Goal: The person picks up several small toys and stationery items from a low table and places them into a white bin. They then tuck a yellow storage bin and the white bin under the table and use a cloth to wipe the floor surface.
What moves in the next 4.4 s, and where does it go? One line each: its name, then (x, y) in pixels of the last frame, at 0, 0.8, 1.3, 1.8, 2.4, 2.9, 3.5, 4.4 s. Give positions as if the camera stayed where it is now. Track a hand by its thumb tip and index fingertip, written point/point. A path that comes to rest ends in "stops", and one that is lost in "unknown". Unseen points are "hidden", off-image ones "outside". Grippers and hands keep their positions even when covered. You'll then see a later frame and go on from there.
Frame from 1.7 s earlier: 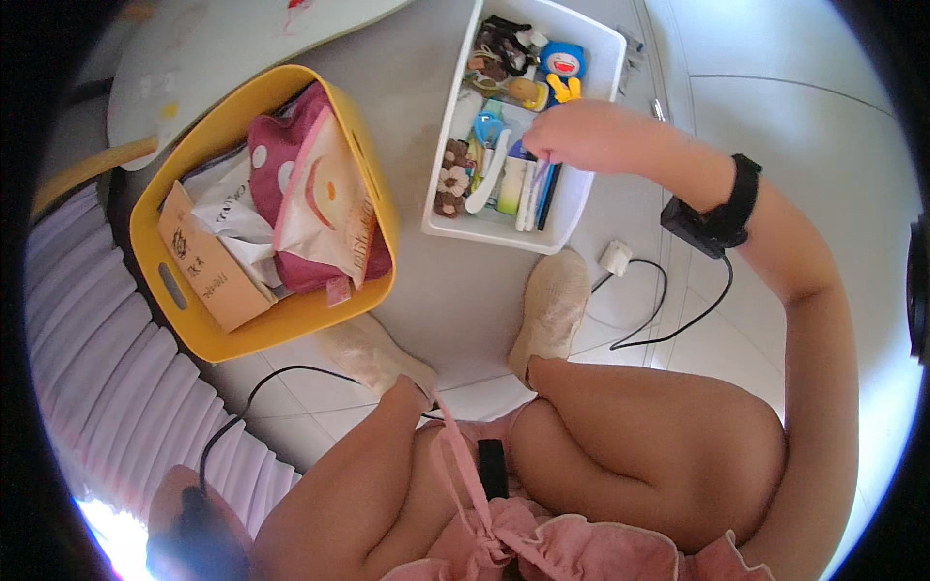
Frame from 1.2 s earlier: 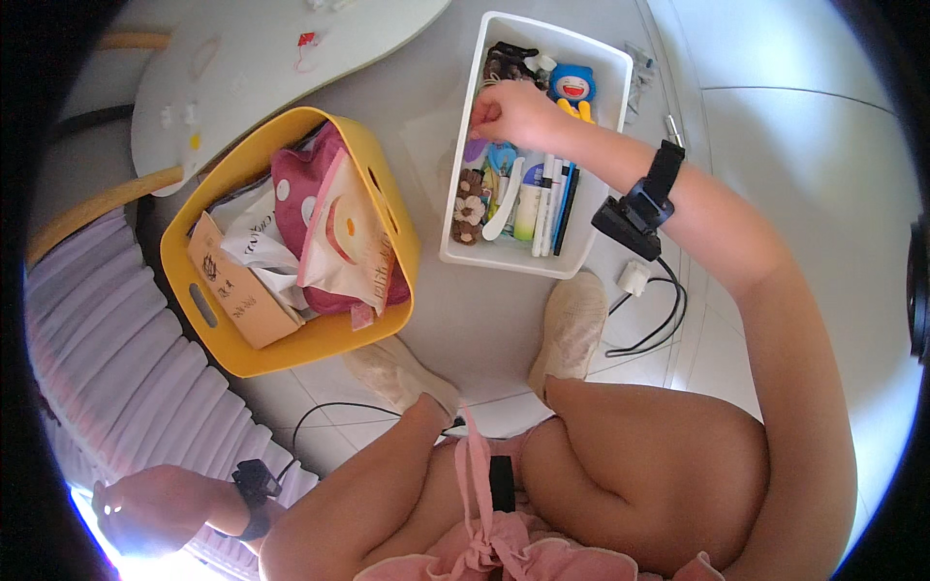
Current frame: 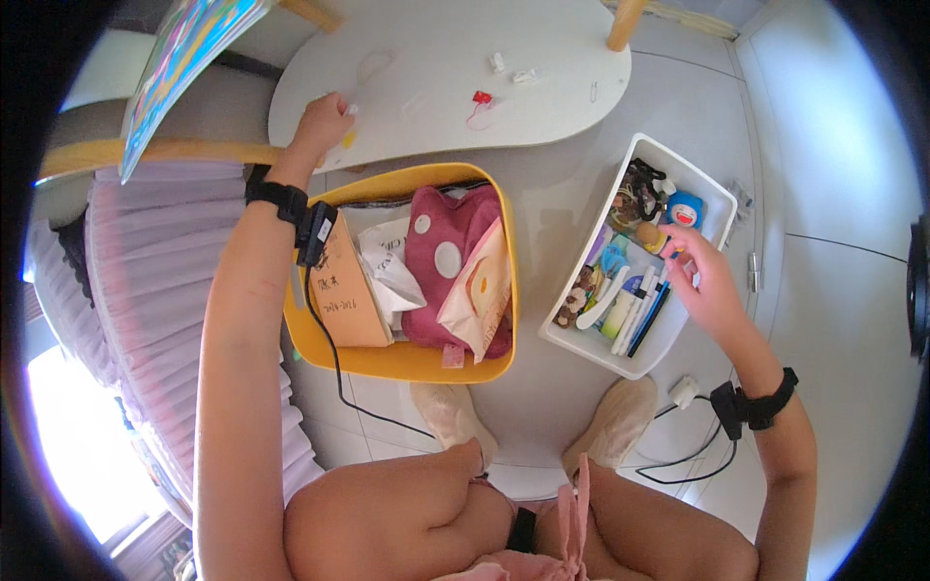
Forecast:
small white toy brick: (352, 109) (327, 215) (343, 228) hidden hidden hidden hidden hidden
pair of white toy bricks: (510, 70) (522, 68) (531, 67) (636, 317) (629, 288) (619, 239) stops
left hand: (352, 116)/(339, 108) (323, 198)/(335, 189) (343, 203)/(358, 198) (629, 267)/(625, 272) (599, 345)/(622, 299) (428, 337)/(449, 306) (363, 95)/(359, 65) (474, 89)/(473, 83)
right hand: (673, 265)/(666, 232) (509, 71)/(513, 50) (531, 62)/(528, 76) (635, 299)/(622, 304) (641, 272)/(625, 266) (650, 256)/(629, 249) (720, 299)/(707, 284) (725, 304)/(713, 299)

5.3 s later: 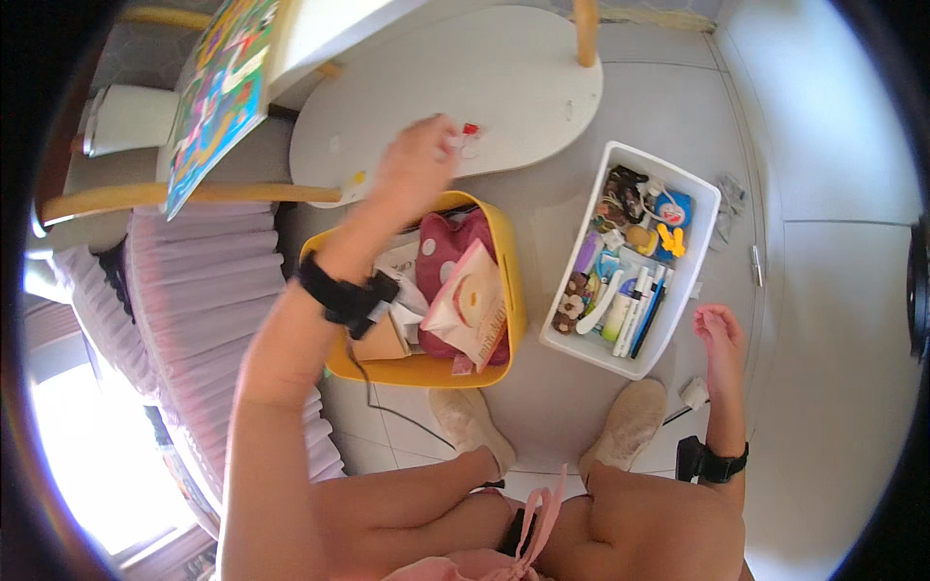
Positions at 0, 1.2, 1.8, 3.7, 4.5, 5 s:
white three-stud toy brick: (334, 144) (334, 144) (334, 144) hidden (559, 219) (598, 249)
small yellow toy piece: (359, 177) (482, 179) (593, 307) (634, 283) hidden hidden
left hand: (450, 154)/(451, 135) (467, 178)/(489, 175) (566, 305)/(593, 289) (318, 135)/(308, 121) (533, 253)/(533, 227) (487, 229)/(480, 184)
right hand: (708, 314)/(700, 313) (686, 284)/(677, 281) (603, 276)/(558, 263) (639, 287)/(635, 278) (553, 247)/(545, 243) (598, 266)/(607, 263)

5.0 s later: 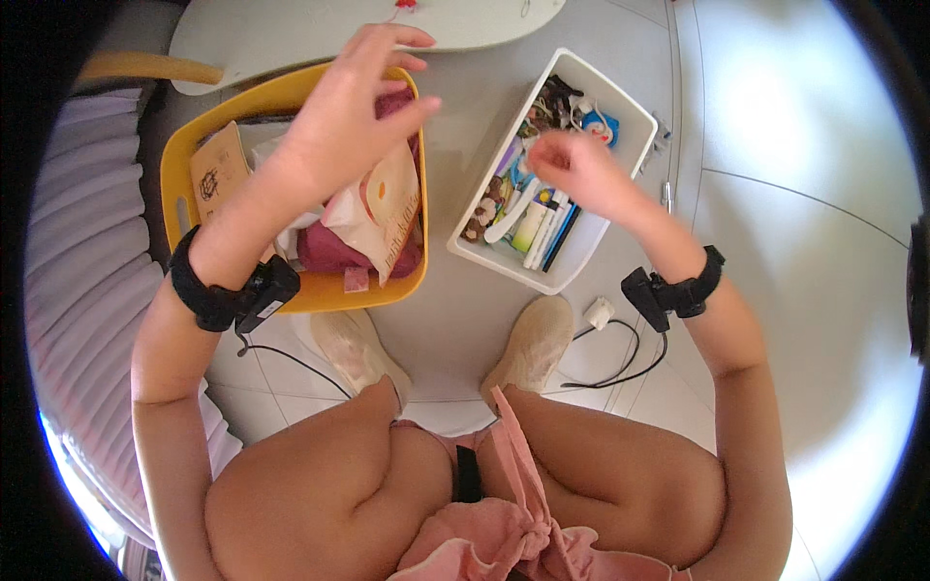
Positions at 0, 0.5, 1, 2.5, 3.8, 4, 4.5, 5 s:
red clip with string: (405, 3) (405, 3) (400, 9) hidden (621, 216) (623, 250) stops
metal paper clip: (525, 7) (525, 7) (543, 21) hidden hidden hidden hidden hidden
silver tube: (667, 196) (667, 196) (667, 196) (667, 196) (667, 196) (667, 196) (668, 197) (525, 147)
left hand: (422, 101)/(427, 46) (348, 40)/(346, 16) (404, 20)/(401, 7) (283, 71)/(263, 122) (476, 102)/(494, 101) (291, 136)/(313, 121) (237, 210)/(248, 200) (254, 174)/(266, 169)
right hand: (529, 168)/(537, 167) (527, 202)/(528, 200) (536, 25)/(554, 27) (656, 177)/(658, 172) (625, 221)/(632, 214) (663, 181)/(672, 174) (673, 193)/(673, 191) (530, 147)/(535, 136)

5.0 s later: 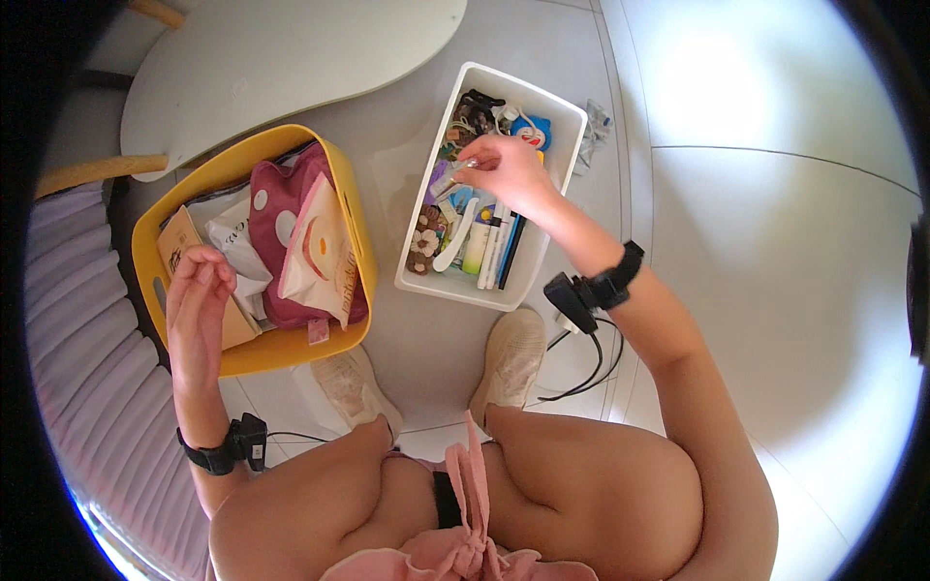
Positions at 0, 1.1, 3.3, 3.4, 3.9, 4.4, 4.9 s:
white plastic bin: (490, 189) (490, 189) (456, 176) (458, 175) (451, 165) (451, 170) (459, 176)
silver tube: (452, 177) (406, 190) stops
crumpled gray cloth: (594, 134) (589, 137) (454, 197) stops
left hand: (205, 265)/(214, 257) (192, 292)/(199, 284) (439, 349)/(447, 323) (428, 347)/(438, 321) (312, 26)/outside outside outside
right hand: (462, 173)/(467, 160) (586, 147)/(591, 131) (566, 280)/(550, 258) (566, 282)/(550, 262) (493, 283)/(483, 267) (479, 294)/(473, 280) (481, 295)/(477, 275)

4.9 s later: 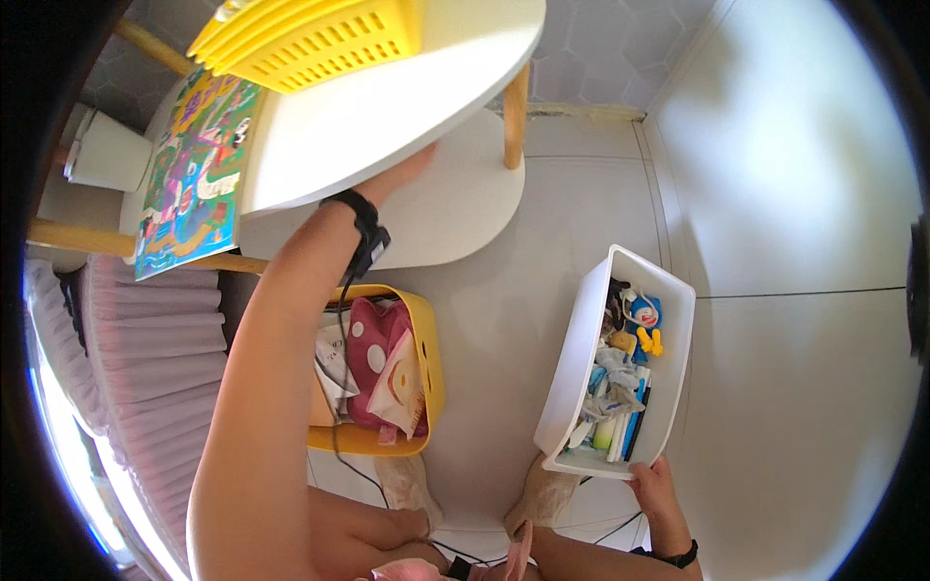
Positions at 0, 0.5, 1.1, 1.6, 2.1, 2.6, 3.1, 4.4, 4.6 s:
white plastic bin: (616, 363) (617, 369) (623, 374) (621, 367) (619, 373) (616, 370) (610, 368) (587, 361) (587, 360)
left hand: (439, 148)/(421, 118) (449, 198)/(455, 161) (323, 200)/(305, 196) (498, 292)/(522, 265) (394, 235)/(382, 193) (407, 168)/(397, 138) (470, 323)/(495, 316) (426, 293)/(424, 281) (434, 288)/(431, 271)
right hand: (631, 467)/(629, 451) (628, 468)/(625, 455) (643, 469)/(641, 453) (636, 465)/(634, 449) (631, 470)/(629, 452) (630, 468)/(630, 448) (626, 465)/(624, 446) (620, 461)/(618, 435) (620, 461)/(619, 434)

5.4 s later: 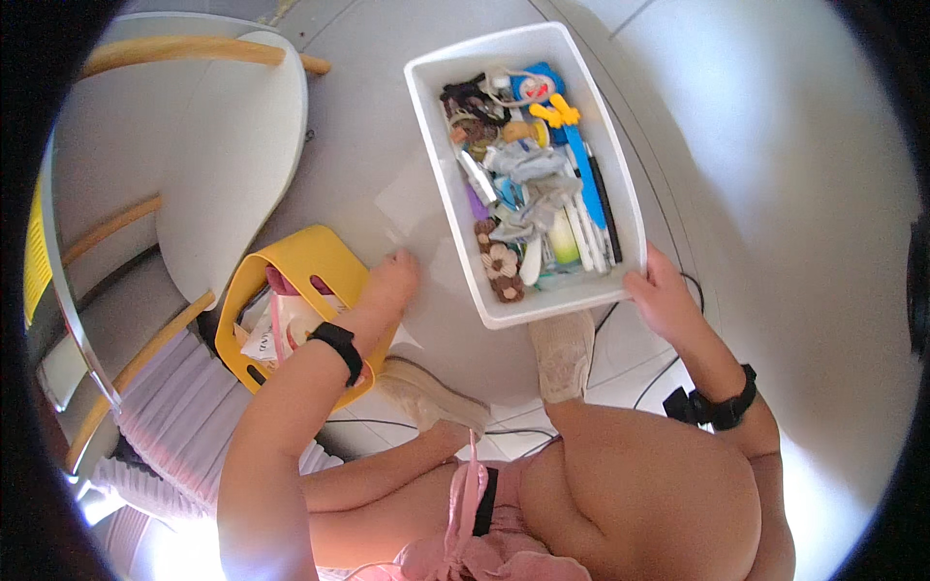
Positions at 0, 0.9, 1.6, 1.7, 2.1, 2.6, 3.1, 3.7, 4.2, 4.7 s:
white plastic bin: (526, 174) (538, 194) (545, 191) (544, 190) (540, 194) (539, 194) (522, 192) (481, 160) (462, 172) (478, 175)
clear adhesive hook: hidden (436, 266) (439, 260) (439, 260) (440, 260) (443, 261) (464, 266) hidden hidden hidden
left hand: (404, 279)/(404, 268) (428, 272)/(437, 262) (428, 268)/(424, 254) (429, 268)/(425, 254) (432, 268)/(430, 256) (435, 267)/(440, 254) (458, 264)/(455, 252) (429, 255)/(433, 246) (419, 102)/(418, 98) (215, 272)/(215, 270)
right hand: (628, 277)/(610, 242) (621, 261)/(611, 230) (619, 261)/(608, 229) (618, 261)/(608, 229) (615, 261)/(604, 229) (613, 261)/(601, 228) (596, 258)/(582, 227) (586, 256)/(573, 214) (595, 258)/(569, 217) (616, 243)/(591, 225)

